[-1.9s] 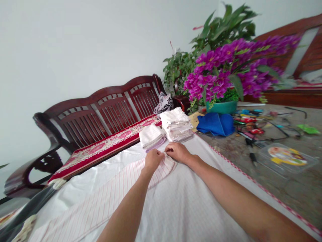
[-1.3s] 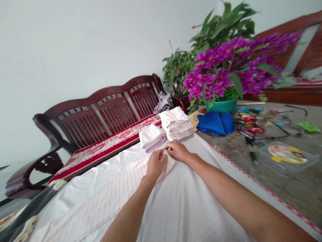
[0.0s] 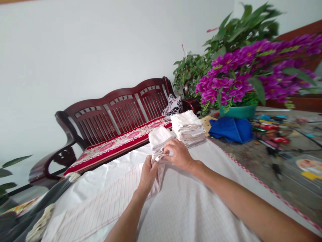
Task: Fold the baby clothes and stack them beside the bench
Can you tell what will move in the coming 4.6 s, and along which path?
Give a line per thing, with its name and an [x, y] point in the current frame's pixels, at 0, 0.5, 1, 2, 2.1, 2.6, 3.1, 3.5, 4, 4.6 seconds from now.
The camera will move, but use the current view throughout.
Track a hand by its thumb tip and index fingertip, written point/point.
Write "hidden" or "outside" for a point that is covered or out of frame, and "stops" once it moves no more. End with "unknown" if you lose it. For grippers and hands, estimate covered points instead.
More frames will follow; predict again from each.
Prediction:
pink striped baby pants: [113, 198] [113, 198] [112, 197] [120, 191] [122, 191] [122, 192] [101, 207] [101, 207] [112, 201] [109, 203]
left hand: [156, 160]/[157, 159] [160, 156]/[160, 156] [155, 155]/[158, 154] [172, 163]/[174, 158] [176, 166]/[179, 163] [184, 173]/[186, 169] [145, 181]/[141, 166] [114, 205]/[110, 191] outside outside
right hand: [161, 156]/[164, 154] [162, 154]/[165, 154] [170, 152]/[161, 152] [173, 150]/[171, 153] [177, 153]/[174, 155] [176, 156]/[172, 154] [155, 167]/[152, 160] [161, 170]/[157, 161] [160, 170]/[157, 161] [159, 169]/[157, 160]

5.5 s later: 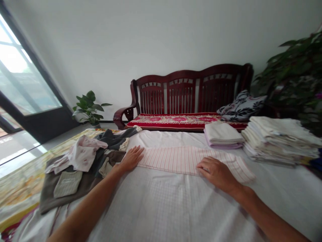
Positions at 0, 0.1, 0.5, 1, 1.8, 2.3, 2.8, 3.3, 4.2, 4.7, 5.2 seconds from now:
left hand: [142, 155]/[144, 149] [141, 156]/[144, 150] [132, 162]/[135, 162] [130, 160]/[131, 162] [136, 160]/[135, 162] [181, 172]/[182, 172] [178, 172]/[181, 171] [189, 174]/[193, 172] [174, 165]/[175, 154] [141, 158]/[139, 149] [128, 154]/[128, 152]
right hand: [199, 166]/[198, 170] [194, 170]/[194, 174] [179, 168]/[181, 173] [178, 167]/[178, 170] [194, 167]/[191, 169] [222, 176]/[222, 180] [225, 176]/[226, 182] [249, 178]/[242, 178] [205, 163]/[200, 154] [207, 163]/[203, 154] [209, 162]/[206, 154]

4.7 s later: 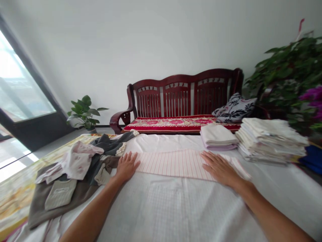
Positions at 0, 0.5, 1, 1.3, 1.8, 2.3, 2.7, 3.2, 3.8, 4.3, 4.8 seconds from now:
pink striped baby pants: [179, 164] [180, 164] [180, 164] [181, 163] [188, 165] [198, 165] [197, 165] [197, 165] [199, 165] [199, 165] [189, 165]
left hand: [139, 162]/[137, 154] [126, 159]/[126, 157] [127, 159]/[122, 160] [130, 157]/[127, 158] [155, 159]/[153, 152] [170, 163]/[168, 155] [165, 157]/[159, 149] [171, 163]/[163, 150] [171, 165]/[165, 153] [168, 167]/[163, 158] [145, 145]/[141, 148]
right hand: [204, 165]/[200, 156] [207, 164]/[203, 156] [207, 164]/[203, 157] [207, 164]/[203, 156] [184, 155]/[180, 153] [170, 159]/[170, 153] [168, 163]/[167, 154] [169, 161]/[168, 152] [171, 157]/[169, 151] [171, 155]/[170, 154] [175, 152]/[173, 150]

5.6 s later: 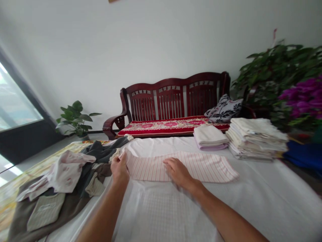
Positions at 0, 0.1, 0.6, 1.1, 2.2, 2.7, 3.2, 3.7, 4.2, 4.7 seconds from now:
pink striped baby pants: [179, 167] [179, 167] [192, 166] [188, 166] [198, 167] [198, 168] [198, 168] [198, 168] [195, 168] [198, 168]
right hand: [163, 165]/[161, 165] [166, 157]/[162, 159] [170, 161]/[170, 162] [183, 147]/[182, 145] [220, 162]/[215, 156] [225, 164]/[219, 156] [230, 164]/[224, 158] [205, 170]/[201, 159] [218, 159]/[215, 156] unknown

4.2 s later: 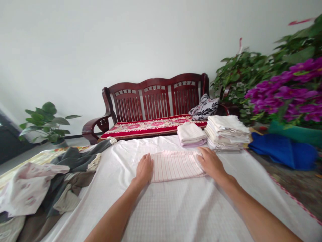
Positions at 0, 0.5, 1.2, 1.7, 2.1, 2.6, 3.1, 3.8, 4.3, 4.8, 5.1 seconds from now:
pink striped baby pants: [176, 165] [180, 165] [153, 168] [154, 168] [154, 168] [150, 168] [154, 168] [160, 162] [166, 162] stops
left hand: [152, 159]/[151, 155] [152, 156]/[151, 156] [129, 160]/[127, 153] [150, 170]/[148, 159] [138, 167]/[137, 158] [132, 168]/[131, 168] [150, 155]/[148, 152] [157, 171]/[155, 155] [155, 178]/[162, 163] [157, 179]/[165, 164] [159, 181]/[166, 167]

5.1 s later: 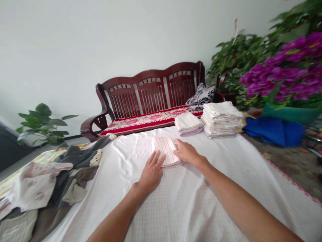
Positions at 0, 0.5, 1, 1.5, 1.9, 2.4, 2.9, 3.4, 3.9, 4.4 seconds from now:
pink striped baby pants: [167, 151] [165, 155] [165, 155] [167, 152] [166, 152] [163, 145] [166, 158] [164, 162] stops
left hand: [159, 169]/[165, 156] [160, 146]/[161, 141] unknown
right hand: [177, 151]/[174, 141] [166, 156]/[165, 145] [167, 156]/[165, 146] [183, 144]/[181, 149] [179, 146]/[181, 154] [175, 138]/[172, 139] [171, 146]/[172, 140] [167, 153]/[164, 144] [169, 156]/[166, 147] [171, 153]/[168, 147]

